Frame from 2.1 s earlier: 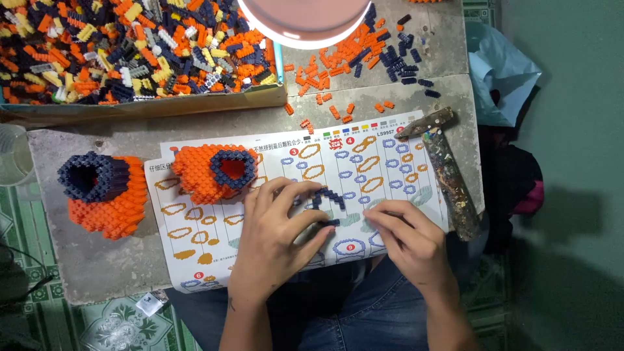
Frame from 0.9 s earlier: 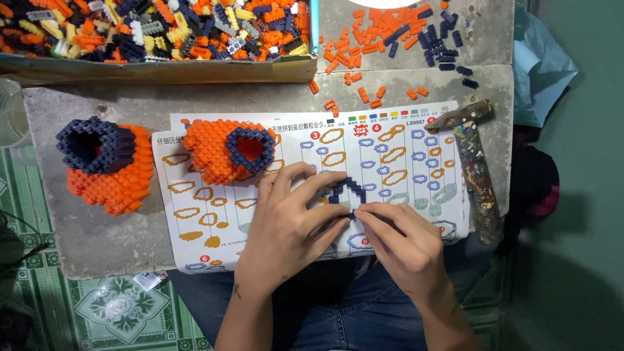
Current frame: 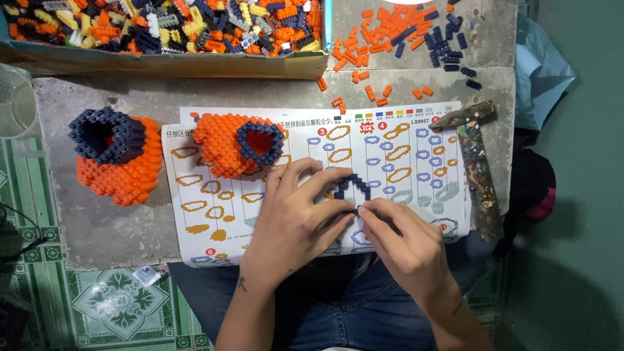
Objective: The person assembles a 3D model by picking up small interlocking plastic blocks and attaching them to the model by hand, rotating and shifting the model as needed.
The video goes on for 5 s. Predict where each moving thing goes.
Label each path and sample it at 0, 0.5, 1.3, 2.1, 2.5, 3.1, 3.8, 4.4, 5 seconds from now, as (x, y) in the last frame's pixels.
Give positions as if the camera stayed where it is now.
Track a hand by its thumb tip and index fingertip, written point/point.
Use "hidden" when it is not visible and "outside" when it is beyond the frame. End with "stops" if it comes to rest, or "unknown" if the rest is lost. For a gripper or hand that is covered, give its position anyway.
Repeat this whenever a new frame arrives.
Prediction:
navy block ring: (352, 194) (353, 189) (351, 182) (351, 185) (352, 189) (353, 183) (350, 177) (348, 181) (344, 190)
left hand: (349, 217)/(348, 209) (350, 216)/(347, 207) (355, 215)/(352, 201) (363, 200)/(357, 172) (355, 191)/(353, 179) (357, 185)/(352, 177) (357, 181)/(351, 173) (355, 186)/(349, 176) (357, 199)/(351, 186)
right hand: (366, 226)/(363, 209) (368, 223)/(361, 208) (377, 226)/(366, 205) (481, 10)/outside outside outside (487, 41)/(491, 14) (489, 34)/(486, 13) (452, 34)/outside

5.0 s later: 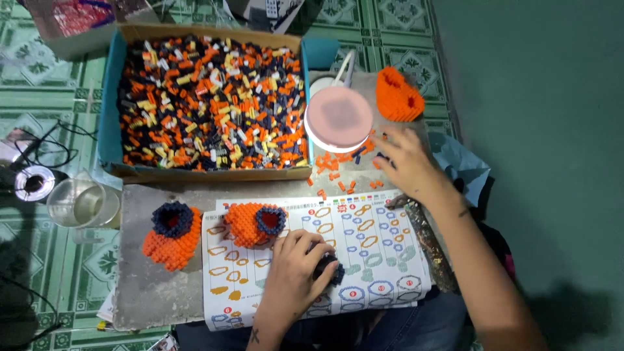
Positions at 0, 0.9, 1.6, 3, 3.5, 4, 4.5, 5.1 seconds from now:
navy block ring: (331, 271) (322, 282) (322, 282) (322, 282) (322, 282) (322, 282) (322, 278) (330, 277)
left hand: (335, 266)/(330, 256) (206, 249)/(206, 233) (278, 139)/(285, 125) (279, 120)/(279, 119) (259, 242)/(266, 231) (351, 333)/(350, 321) (324, 281)/(323, 265) (335, 275)/(338, 268)
right hand: (378, 159)/(371, 135) (384, 223)/(375, 201) (372, 286)/(367, 278) (373, 280)/(368, 273) (377, 278)/(370, 272) (356, 334)/(357, 319) (378, 318)/(381, 304) (371, 289)/(371, 278)

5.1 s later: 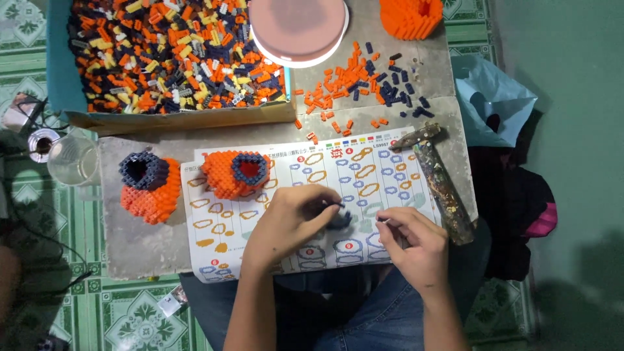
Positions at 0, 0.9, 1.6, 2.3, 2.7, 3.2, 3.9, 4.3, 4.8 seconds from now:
navy block ring: (334, 215) (327, 217) (350, 234) (357, 260) (358, 260) (344, 242) (338, 232) stops
small navy block: (381, 218) (384, 213) (389, 225) (372, 252) hidden hidden hidden hidden hidden
left hand: (334, 212)/(338, 205) (328, 210)/(334, 201) (344, 232)/(350, 216) (362, 269)/(366, 245) (361, 268)/(365, 246) (348, 241)/(351, 224) (335, 229)/(331, 210) stops
right hand: (381, 228)/(380, 216) (381, 219)/(383, 208) (388, 237)/(394, 220) (372, 268)/(376, 253) (371, 270)/(378, 255) (358, 241)/(359, 228) (350, 235)/(353, 218) stops

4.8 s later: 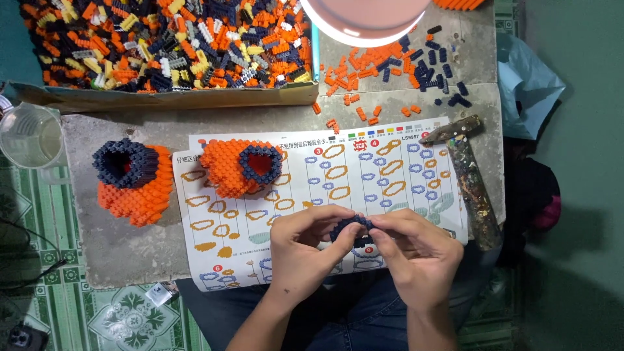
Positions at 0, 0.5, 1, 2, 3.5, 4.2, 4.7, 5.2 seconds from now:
navy block ring: (352, 230) (361, 247) (364, 265) (360, 260) (371, 246) (374, 250) (377, 265) (376, 261)
left hand: (357, 233)/(354, 211) (366, 252)/(368, 234) (367, 273)/(374, 257) (365, 260)/(368, 243) (379, 271)/(383, 218) (376, 277)/(390, 232) (381, 298)/(392, 253) (363, 288)/(381, 235)
right hand: (373, 237)/(375, 222) (380, 254)/(384, 240) (376, 279)/(382, 265) (378, 275)/(381, 253) (388, 261)/(392, 243) (404, 257)/(396, 239) (400, 273)/(400, 260) (388, 280)/(401, 273)

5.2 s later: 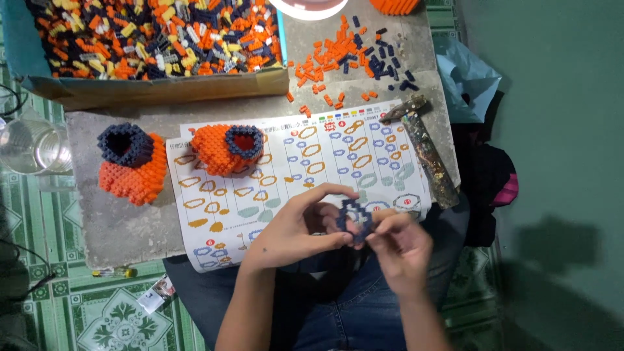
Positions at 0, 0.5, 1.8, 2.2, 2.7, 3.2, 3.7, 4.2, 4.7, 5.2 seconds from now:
navy block ring: (355, 221) (331, 229) (338, 187) (330, 174) (322, 172) (324, 184) (360, 204) (370, 210) (368, 207) (344, 181)
small navy block: hidden hidden (370, 209) (392, 201) (390, 205) (392, 208) (368, 227) hidden hidden hidden
left hand: (345, 243)/(357, 196) (331, 248)/(338, 209) (335, 212)/(326, 162) (323, 198)/(325, 157) (313, 192)/(311, 173) (308, 188)/(310, 175) (339, 214)/(339, 197) (347, 222)/(349, 211) (349, 221)/(351, 210) (333, 202)/(324, 188)
right hand: (368, 240)/(378, 231) (346, 243)/(350, 243) (372, 218)/(375, 210) (388, 210)/(395, 196) (390, 213)/(396, 201) (392, 216)/(400, 206) (370, 235)/(373, 228) (363, 232)/(360, 221) (365, 233)/(360, 219) (379, 216)/(384, 206)

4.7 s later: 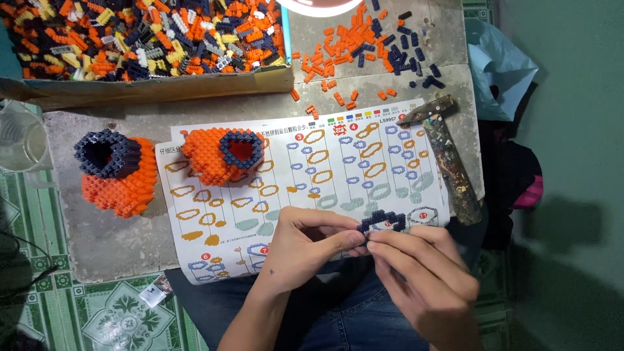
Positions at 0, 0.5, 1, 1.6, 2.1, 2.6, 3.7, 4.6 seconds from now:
navy block ring: (381, 227) (354, 195) (341, 211) (337, 226) (341, 224) (340, 225) (361, 194) (356, 216)
orange block model with low navy rim: (223, 155) (223, 155) (223, 155) (223, 155) (223, 155) (223, 155) (223, 155) (274, 187)
left hand: (358, 240)/(361, 227) (340, 218)/(331, 202) (367, 237)/(353, 222) (338, 238)/(347, 207) (345, 233)/(351, 217) (349, 236)/(354, 221) (325, 227)/(335, 198) (283, 211)/(270, 173)
right hand: (377, 257)/(372, 243) (393, 238)/(400, 226) (370, 224)/(379, 201) (364, 238)/(370, 221) (362, 236)/(372, 215) (360, 235)/(373, 217) (365, 232)/(372, 190) (373, 234)/(377, 203)

